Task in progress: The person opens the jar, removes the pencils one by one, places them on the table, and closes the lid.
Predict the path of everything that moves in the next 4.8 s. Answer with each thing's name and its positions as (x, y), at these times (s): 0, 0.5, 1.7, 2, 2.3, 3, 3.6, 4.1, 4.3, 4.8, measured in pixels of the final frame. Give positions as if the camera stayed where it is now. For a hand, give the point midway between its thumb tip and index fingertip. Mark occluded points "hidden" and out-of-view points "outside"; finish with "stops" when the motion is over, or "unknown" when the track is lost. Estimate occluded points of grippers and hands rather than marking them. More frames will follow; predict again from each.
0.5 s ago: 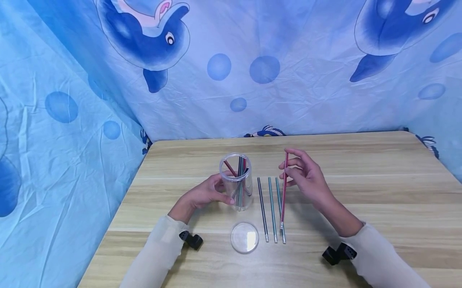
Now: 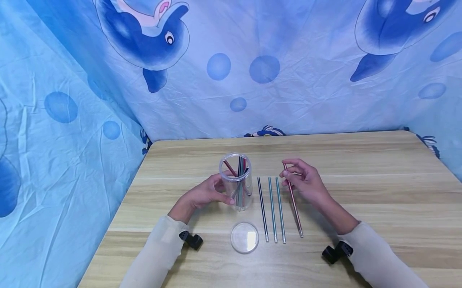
red pencil: (293, 200) (290, 203) (290, 207) (291, 208) stops
right hand: (281, 168) (282, 171) (280, 180) (280, 181) (280, 180) (283, 174) (261, 158) (240, 177) stops

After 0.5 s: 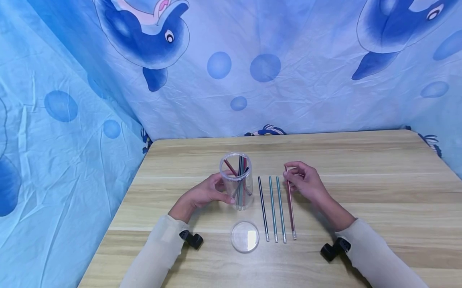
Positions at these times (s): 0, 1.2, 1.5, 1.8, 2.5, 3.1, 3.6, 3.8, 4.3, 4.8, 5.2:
right hand: (283, 170) (281, 179) (281, 180) (281, 180) (283, 174) (262, 157) (240, 176) (240, 177) (238, 179) (238, 174) (239, 173)

